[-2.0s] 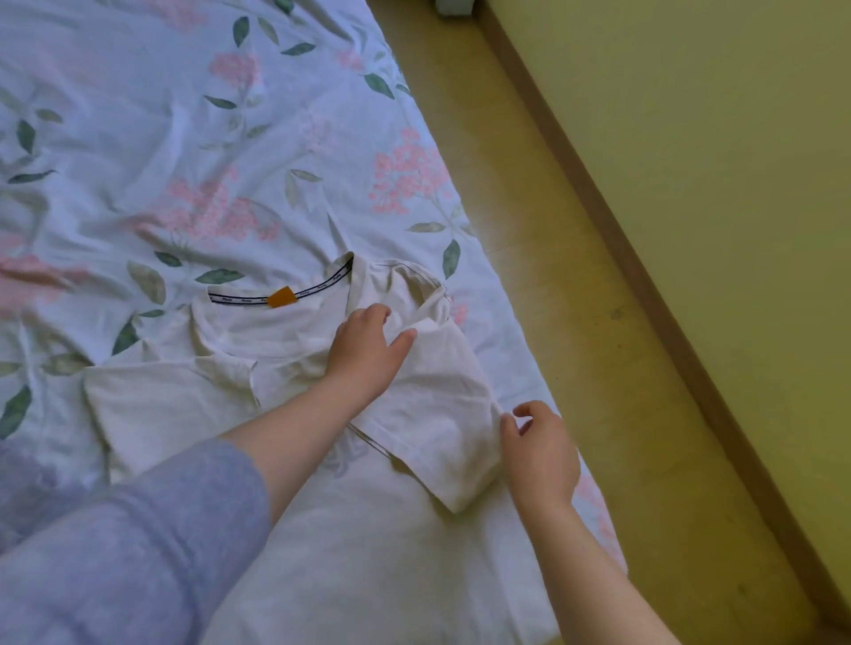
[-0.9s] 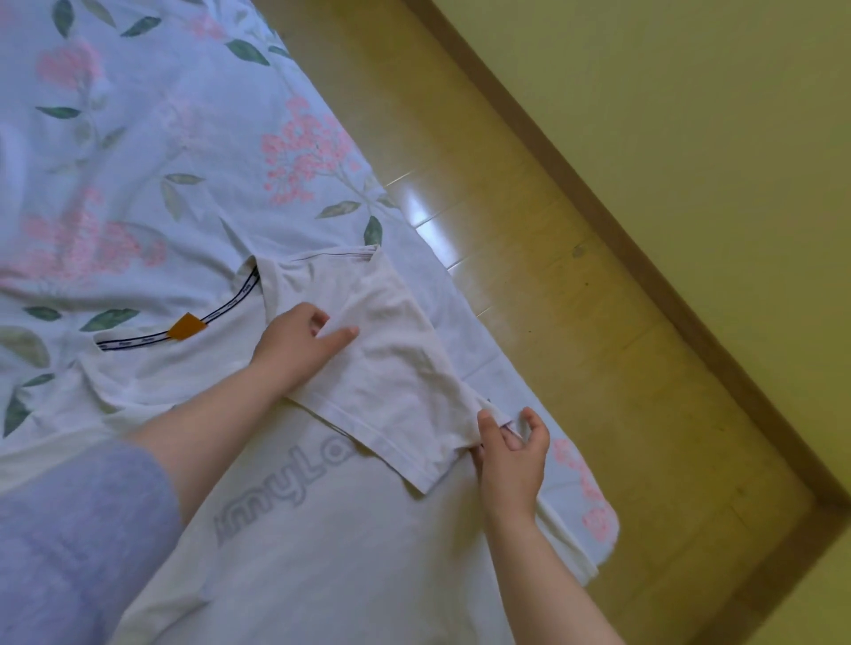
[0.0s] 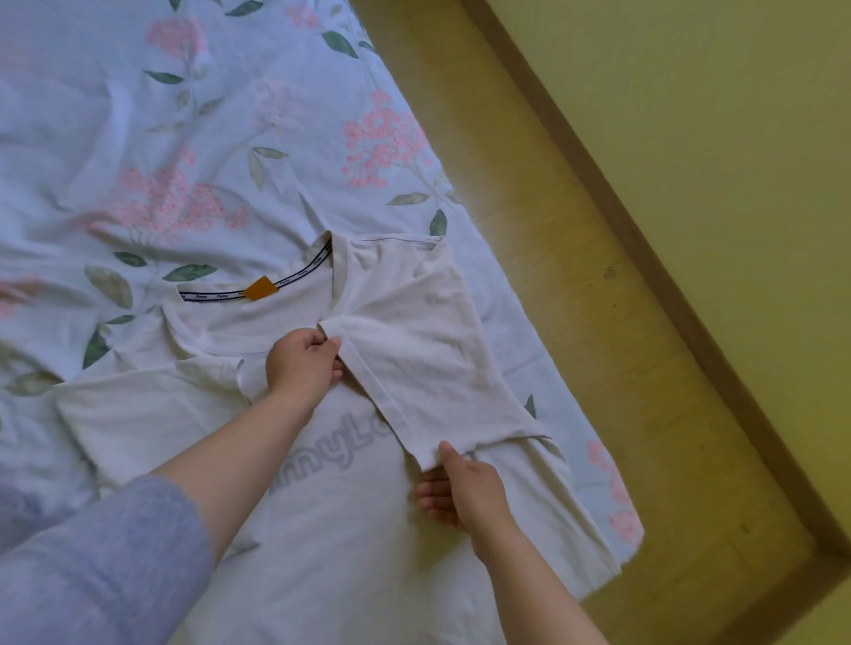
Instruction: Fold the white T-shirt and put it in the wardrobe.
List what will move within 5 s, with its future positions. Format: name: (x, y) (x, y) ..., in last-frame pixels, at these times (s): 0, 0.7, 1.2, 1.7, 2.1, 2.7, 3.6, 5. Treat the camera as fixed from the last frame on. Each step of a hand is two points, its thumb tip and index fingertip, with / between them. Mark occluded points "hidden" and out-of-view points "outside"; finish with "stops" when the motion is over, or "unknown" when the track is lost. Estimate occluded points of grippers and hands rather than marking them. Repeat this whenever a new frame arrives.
white T-shirt: (339, 465) (323, 446) (319, 448) (318, 448) (315, 480) outside outside (391, 644)
left hand: (332, 337)/(335, 352) (191, 344)/(178, 284) (199, 371)/(130, 291) (201, 366)/(169, 358) (172, 376)/(139, 383) (111, 565)/(22, 636) outside (257, 582)/(235, 587)
right hand: (441, 446)/(425, 477) (396, 301)/(388, 289) (376, 313)/(375, 217) (381, 302)/(392, 289) (383, 295)/(414, 298) (475, 402)/(525, 432) outside (475, 488)/(474, 465)

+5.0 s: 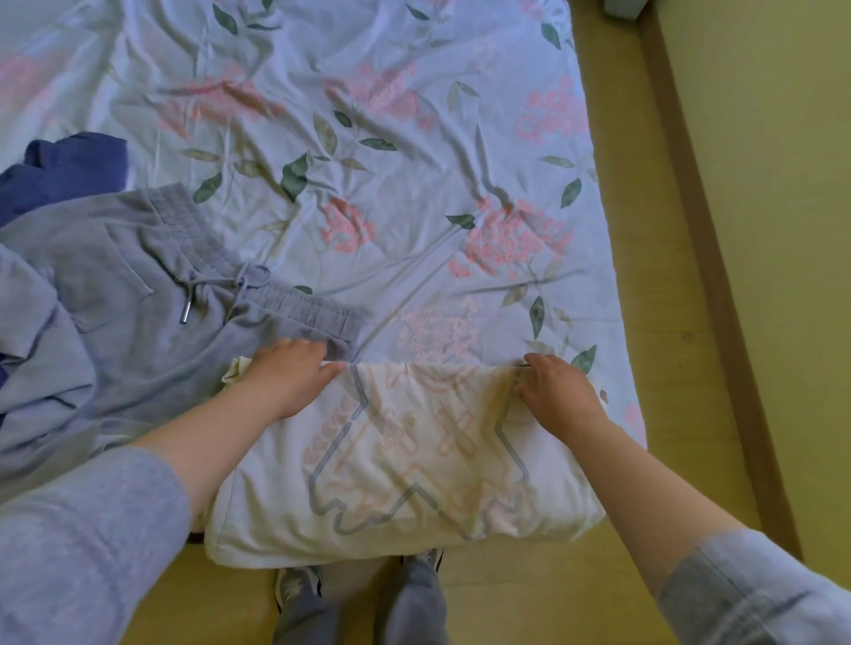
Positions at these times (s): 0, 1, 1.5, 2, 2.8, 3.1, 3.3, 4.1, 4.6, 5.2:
white T-shirt: (410, 459) (416, 422) (405, 328) (415, 265) (416, 277) (417, 282) stops
left hand: (340, 358)/(317, 362) (319, 348)/(277, 342) (323, 213)/(278, 206) (351, 147)/(318, 145) (345, 347)/(344, 323) (326, 371)/(330, 347) (325, 335)/(330, 332) (309, 333)/(313, 319) (292, 287)/(285, 302) (301, 312)/(307, 318)
right hand: (523, 382)/(526, 371) (570, 310)/(588, 315) (570, 187)/(585, 195) (560, 135)/(570, 144) (529, 339)/(525, 309) (546, 375)/(535, 339) (548, 361)/(539, 343) (568, 348)/(566, 317) (571, 314)/(568, 327) (542, 310)/(538, 310)

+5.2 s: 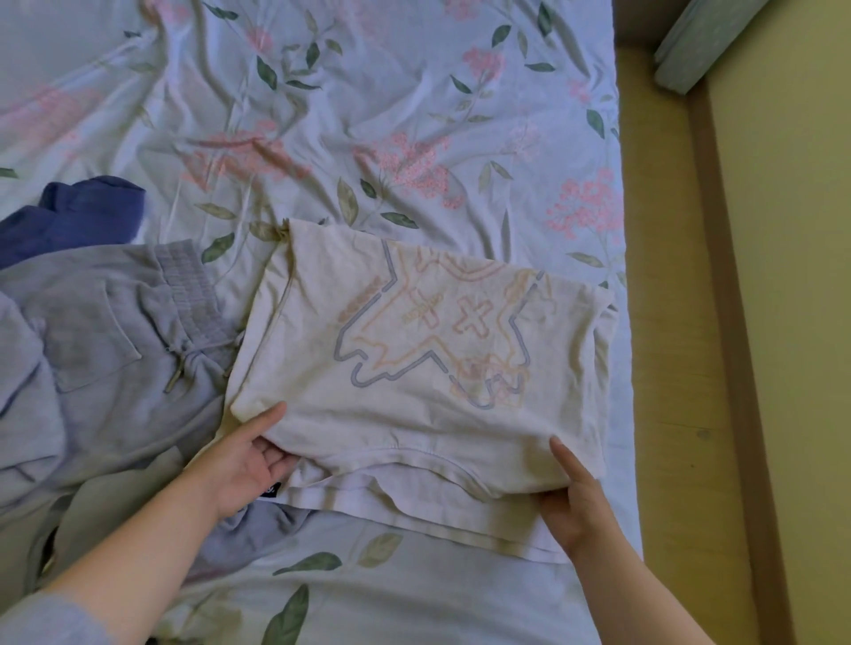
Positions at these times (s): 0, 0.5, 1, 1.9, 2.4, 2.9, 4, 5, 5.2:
white T-shirt: (419, 388) (418, 386) (419, 390) (338, 374) (345, 378) (367, 363) (521, 400) (499, 395) (491, 394)
left hand: (287, 406)/(295, 406) (314, 455)/(303, 493) (252, 365)/(240, 369) (228, 355)/(211, 369) (255, 391)/(231, 409) (245, 386)/(233, 391) (487, 450)/(466, 463) (612, 481)/(586, 477) (601, 478)/(576, 472)
right hand: (547, 436)/(543, 426) (539, 477)/(542, 502) (393, 327)/(393, 338) (296, 204)/(299, 206) (294, 211)/(302, 225) (312, 173)/(306, 185) (565, 178)/(550, 186) (620, 298)/(608, 284) (614, 301)/(604, 297)

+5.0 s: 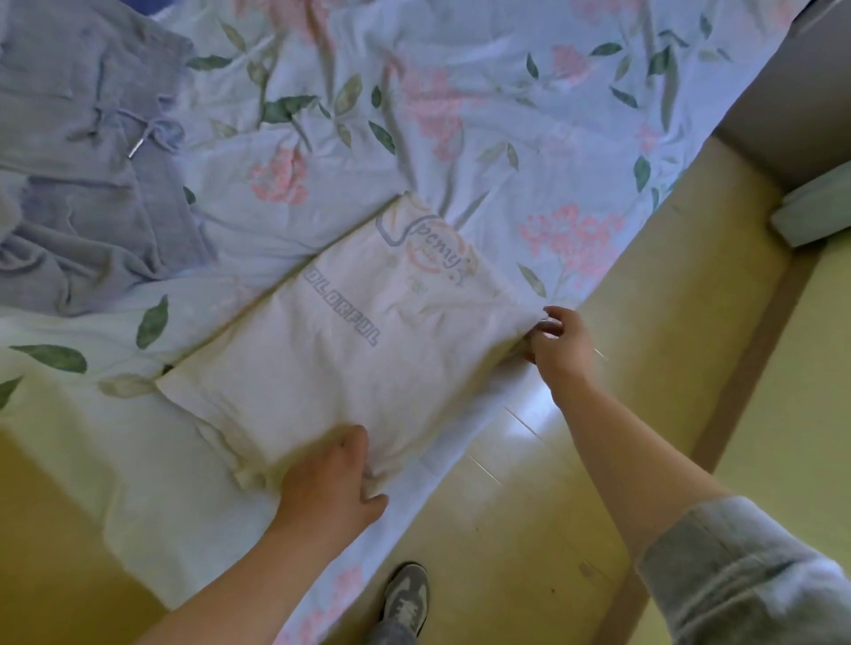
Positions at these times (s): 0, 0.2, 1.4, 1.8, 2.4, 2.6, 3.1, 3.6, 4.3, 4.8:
white T-shirt: (359, 346) (356, 343) (362, 351) (363, 359) (362, 372) (361, 369) (366, 369) (358, 374) (369, 345) (427, 273)
left hand: (388, 484)/(362, 460) (385, 479)/(361, 451) (379, 531)/(332, 527) (284, 446)/(273, 474) (254, 440)/(233, 457) (221, 398)/(199, 408) (247, 380)/(231, 381) (365, 308)/(361, 257) (425, 213)/(415, 214) (449, 106)/(415, 91)
right hand: (537, 333)/(537, 315) (533, 335)/(528, 328) (528, 327)/(522, 351) (418, 416)/(419, 422) (322, 520)/(328, 537) (326, 516)/(338, 546) (409, 433)/(446, 438) (495, 341)/(496, 344) (511, 310)/(519, 316) (580, 202)/(586, 202)

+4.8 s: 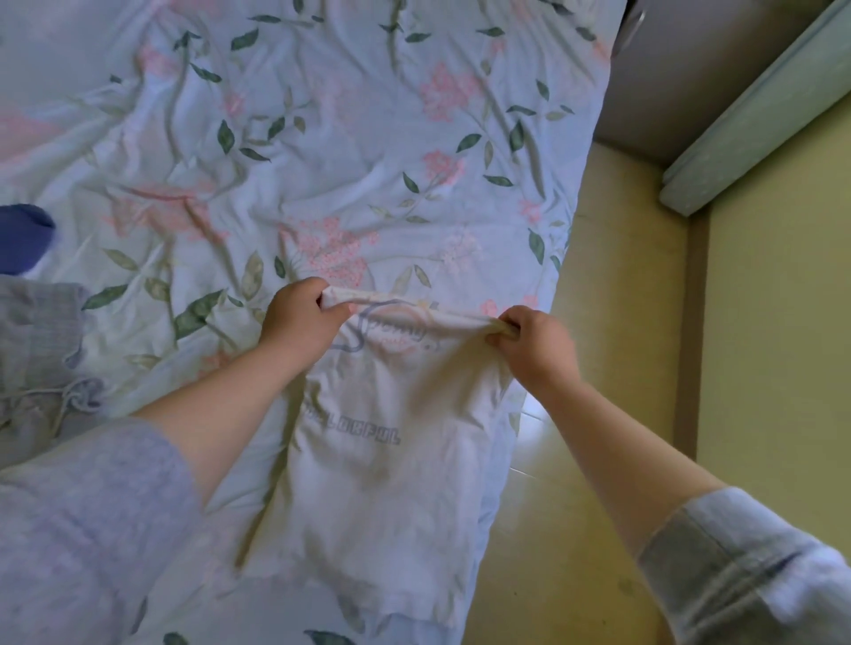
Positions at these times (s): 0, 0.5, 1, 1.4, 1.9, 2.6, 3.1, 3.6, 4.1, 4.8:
white T-shirt: (383, 446) (379, 481) (357, 545) (371, 515) (369, 512) (374, 517) (374, 513) (379, 511) (374, 528) hidden
left hand: (350, 299)/(315, 310) (309, 359)/(283, 374) (248, 529)/(240, 528) (244, 577)/(261, 555) (308, 434)/(292, 459) (309, 437)/(288, 470) (296, 469)/(274, 487) (305, 462)/(290, 480) (286, 479)/(279, 488) unknown
right hand: (493, 334)/(498, 329) (499, 381)/(501, 375) (465, 582)/(467, 578) (424, 618)/(429, 597) (466, 475)/(482, 478) (483, 493)/(471, 529) (467, 541)/(462, 568) (448, 512)/(471, 518) (483, 513)/(480, 553) unknown

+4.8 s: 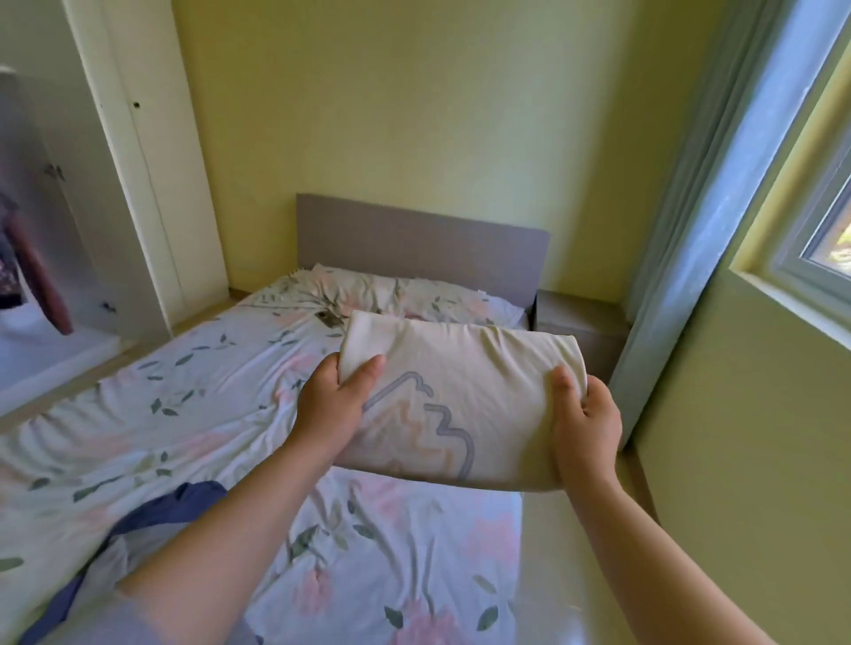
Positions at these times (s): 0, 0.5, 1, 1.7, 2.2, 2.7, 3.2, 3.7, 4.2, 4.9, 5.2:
white T-shirt: (459, 403) (557, 128) (533, 96) hidden hidden hidden hidden hidden outside outside outside
left hand: (378, 353)/(372, 362) (454, 20)/(421, 79) outside unknown
right hand: (563, 367)/(561, 399) (722, 78)/(715, 120) (658, 25)/(635, 85) unknown

